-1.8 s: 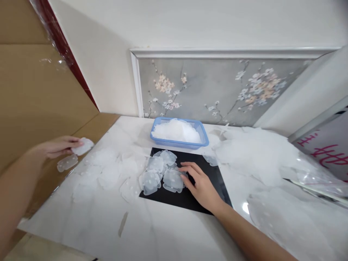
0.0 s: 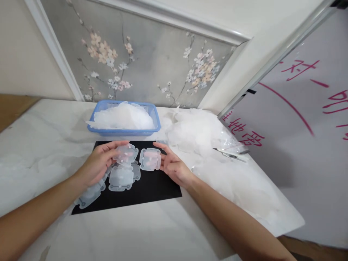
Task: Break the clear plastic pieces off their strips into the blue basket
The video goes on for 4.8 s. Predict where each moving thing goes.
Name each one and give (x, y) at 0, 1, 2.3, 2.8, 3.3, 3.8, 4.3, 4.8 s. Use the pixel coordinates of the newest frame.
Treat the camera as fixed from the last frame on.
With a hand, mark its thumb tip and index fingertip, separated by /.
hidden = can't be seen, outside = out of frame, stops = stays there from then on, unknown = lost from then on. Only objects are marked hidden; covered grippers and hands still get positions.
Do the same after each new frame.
clear plastic piece: (126, 154) (128, 152) (150, 163) (150, 163) (159, 152) hidden hidden hidden
clear plastic piece: (150, 159) (152, 165) (169, 176) (173, 174) (172, 169) (165, 180) (163, 182) (163, 184)
clear plastic piece: hidden hidden hidden (125, 175) (127, 174) (134, 164) (139, 165) (139, 170)
left hand: (125, 150)/(128, 143) (131, 157)/(130, 139) (133, 175)/(140, 157) (130, 169)/(127, 172) (130, 165)/(127, 170) (131, 154)/(127, 153) (132, 166)/(132, 152) (136, 165)/(134, 155)
right hand: (166, 172)/(154, 145) (159, 153)/(152, 153) (157, 155)/(157, 156) (160, 159)/(154, 152) (169, 146)/(169, 143) (157, 163)/(156, 147) (152, 170)/(148, 151) (151, 170)/(148, 154)

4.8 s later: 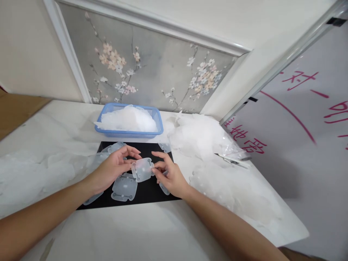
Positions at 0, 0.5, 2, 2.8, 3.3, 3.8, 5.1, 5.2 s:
clear plastic piece: (125, 188) (125, 188) (135, 165) (148, 168) (148, 170) (149, 169) hidden hidden
clear plastic piece: hidden hidden hidden (119, 169) (122, 168) (126, 167) (139, 171) (141, 172)
left hand: (140, 164)/(138, 155) (127, 182)/(131, 176) (135, 151)/(137, 154) (121, 169)/(130, 166) unknown
right hand: (153, 170)/(151, 155) (156, 167)/(148, 163) (166, 155)/(175, 166) (155, 163)/(154, 165) (157, 163)/(153, 162) (158, 159)/(155, 161) (153, 174)/(149, 175) (153, 172)/(154, 174)

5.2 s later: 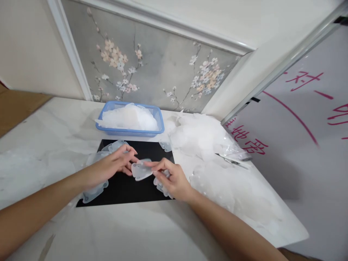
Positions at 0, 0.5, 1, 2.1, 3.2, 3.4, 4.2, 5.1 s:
clear plastic piece: (142, 170) (147, 169) (165, 180) hidden hidden hidden hidden hidden
clear plastic piece: (118, 147) (123, 157) (135, 160) (148, 170) hidden hidden hidden hidden
clear plastic piece: hidden hidden hidden (123, 162) (143, 173) (145, 171) (147, 170) hidden
clear plastic piece: hidden hidden hidden hidden hidden hidden (130, 160) (142, 165)
left hand: (135, 151)/(135, 155) (124, 153)/(125, 145) (136, 151)/(138, 153) (124, 154)/(131, 148) (125, 174)/(140, 157) (113, 166)/(124, 165) (131, 152)/(124, 155) (135, 155)/(140, 151)
right hand: (153, 170)/(155, 173) (155, 163)/(153, 161) (155, 165)/(171, 171) (156, 162)/(152, 160) (152, 168)/(148, 170) (153, 164)/(149, 163) (156, 162)/(155, 164) (153, 169)/(152, 170)

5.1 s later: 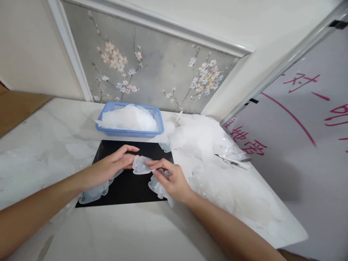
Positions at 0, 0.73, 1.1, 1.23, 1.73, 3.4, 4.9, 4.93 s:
clear plastic piece: (142, 165) (149, 172) hidden hidden hidden hidden hidden hidden
clear plastic piece: hidden (126, 158) (134, 165) (135, 166) (138, 166) (147, 161) hidden hidden
clear plastic piece: hidden (97, 190) (97, 190) (97, 190) (97, 190) (100, 187) (148, 164) (148, 164)
clear plastic piece: hidden hidden hidden hidden hidden (94, 194) (126, 169) (126, 169)
left hand: (134, 156)/(139, 152) (130, 154)/(125, 159) (133, 145)/(136, 151) (130, 141)/(139, 151) (131, 141)/(136, 153) (101, 185)/(103, 182) (138, 161)/(142, 162) (138, 160)/(142, 162)
right hand: (153, 170)/(151, 171) (157, 161)/(154, 161) (153, 173)/(153, 162) (151, 177)/(150, 160) (147, 182)/(148, 167) (160, 162)/(157, 157) (159, 157)/(160, 166) (159, 157)/(160, 166)

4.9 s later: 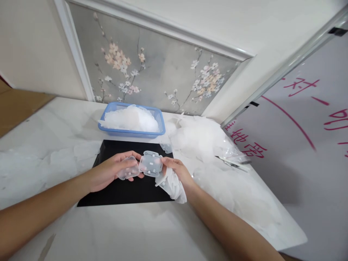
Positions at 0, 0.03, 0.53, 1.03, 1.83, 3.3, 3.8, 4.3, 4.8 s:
clear plastic piece: (151, 164) (151, 164) (144, 153) hidden hidden hidden hidden hidden hidden
clear plastic piece: (128, 169) (128, 169) (126, 167) (124, 166) (127, 163) (128, 165) (129, 164) (139, 161) (142, 164)
clear plastic piece: hidden hidden hidden hidden hidden (150, 152) (145, 152) (137, 157) (144, 163)
left hand: (141, 161)/(144, 162) (140, 160)/(144, 162) (133, 157)/(137, 156) (122, 144)/(134, 152) (122, 140)/(138, 148) (132, 155)/(127, 156) (125, 141)/(130, 153) unknown
right hand: (161, 157)/(162, 167) (161, 157)/(162, 166) (153, 139)/(157, 150) (127, 107)/(127, 110) unknown

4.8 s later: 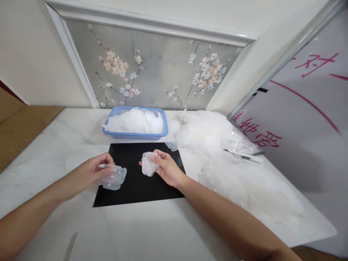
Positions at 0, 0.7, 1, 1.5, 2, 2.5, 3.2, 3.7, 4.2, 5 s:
clear plastic piece: (149, 164) (152, 172) (159, 173) (163, 171) (164, 172) hidden hidden hidden hidden hidden
clear plastic piece: (113, 178) (133, 166) (144, 163) (144, 162) (145, 161) (152, 174) hidden hidden hidden hidden
clear plastic piece: hidden hidden hidden (90, 163) (107, 162) (128, 166) (142, 160) (142, 160) (142, 161) (158, 179)
clear plastic piece: hidden hidden hidden hidden hidden hidden hidden (85, 157) (100, 159) (125, 163)
left hand: (117, 167)/(109, 171) (128, 149)/(131, 156) (104, 161)/(107, 156) (88, 161)/(92, 162) (105, 155)/(94, 158) (125, 156)/(119, 162) (89, 163)/(95, 159) (85, 158)/(85, 160) unknown
right hand: (150, 155)/(155, 159) (145, 173)/(134, 167) (148, 157)/(143, 155) (152, 156)/(147, 151) (153, 155)/(149, 150) (146, 167)/(149, 167) (147, 158)/(147, 161) (149, 158)/(146, 158) (149, 158)/(145, 159) (146, 163)/(157, 174)

